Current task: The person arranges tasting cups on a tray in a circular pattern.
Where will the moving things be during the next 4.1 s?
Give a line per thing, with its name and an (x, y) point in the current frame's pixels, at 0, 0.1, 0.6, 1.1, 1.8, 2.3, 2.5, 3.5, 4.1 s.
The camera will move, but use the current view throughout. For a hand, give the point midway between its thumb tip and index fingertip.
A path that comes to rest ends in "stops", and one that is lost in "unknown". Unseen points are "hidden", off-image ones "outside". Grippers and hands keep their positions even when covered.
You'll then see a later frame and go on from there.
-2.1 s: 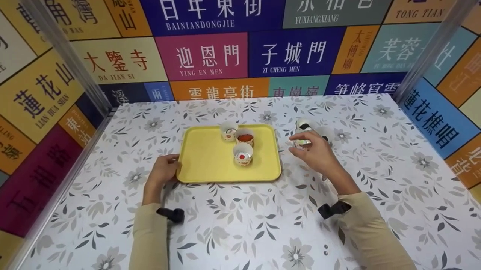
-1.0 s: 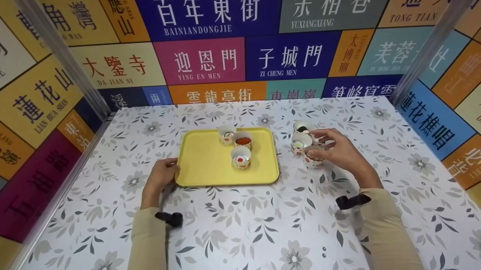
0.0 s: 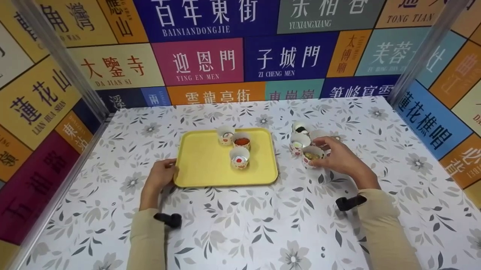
paper cup with yellow-green food: (313, 157) (313, 157) (312, 157) (312, 158) (311, 159) (307, 158) (303, 158) (281, 162) (268, 165)
right hand: (316, 149) (315, 149) (313, 151) (314, 152) (314, 154) (312, 154) (308, 154) (286, 159) (273, 163)

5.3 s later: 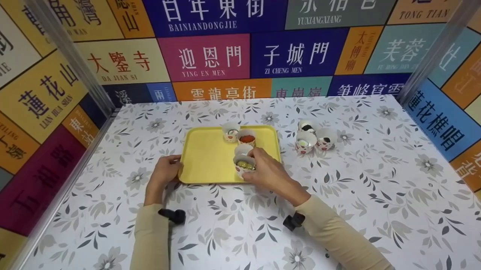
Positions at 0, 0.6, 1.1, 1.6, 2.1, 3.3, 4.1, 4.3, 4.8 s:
paper cup with yellow-green food: (245, 167) (233, 168) (228, 169) (227, 169) (227, 165) stops
right hand: (251, 163) (239, 164) (234, 165) (233, 163) (237, 156) (257, 146) (288, 132) (297, 128) (313, 124)

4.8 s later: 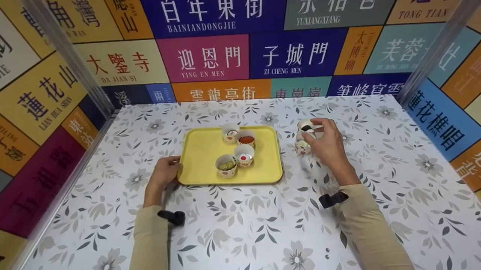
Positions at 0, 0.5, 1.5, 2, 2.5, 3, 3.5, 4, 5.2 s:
paper cup with dark food piece: (325, 139) (325, 139) (325, 139) (325, 139) (325, 139) (325, 139) (325, 138) (327, 133) (307, 132)
right hand: (312, 125) (325, 123) (331, 129) (329, 132) (329, 133) (328, 135) (328, 134) (330, 128) (310, 127)

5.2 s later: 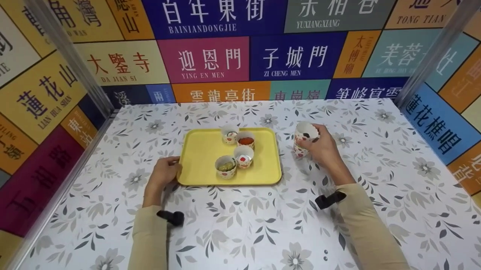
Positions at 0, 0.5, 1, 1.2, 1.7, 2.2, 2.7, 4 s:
paper cup with dark food piece: (307, 134) (292, 137) (273, 136) (266, 137) (247, 139) (234, 143) (221, 138) (212, 149)
right hand: (309, 129) (295, 132) (277, 131) (268, 132) (249, 136) (237, 139) (223, 133) (215, 143)

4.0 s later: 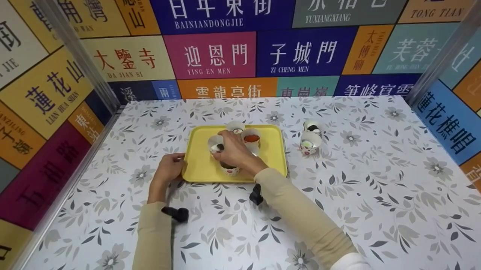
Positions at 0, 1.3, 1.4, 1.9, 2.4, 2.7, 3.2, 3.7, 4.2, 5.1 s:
right hand: (220, 140) (223, 143) (224, 141) (243, 131) (278, 121) (293, 122) (307, 124) (314, 128) (315, 131) (315, 135)

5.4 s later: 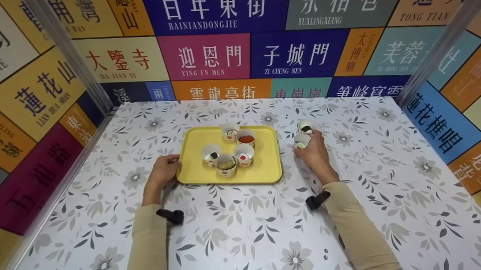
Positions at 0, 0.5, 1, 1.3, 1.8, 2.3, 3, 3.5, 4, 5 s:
paper cup with pale green candy: (302, 143) (300, 142) (297, 142) (295, 142) (291, 141) (288, 141) (281, 141) (270, 143) (255, 142) (229, 135)
right hand: (309, 136) (308, 135) (303, 136) (300, 136) (296, 136) (293, 135) (285, 136) (274, 137) (258, 136) (232, 130)

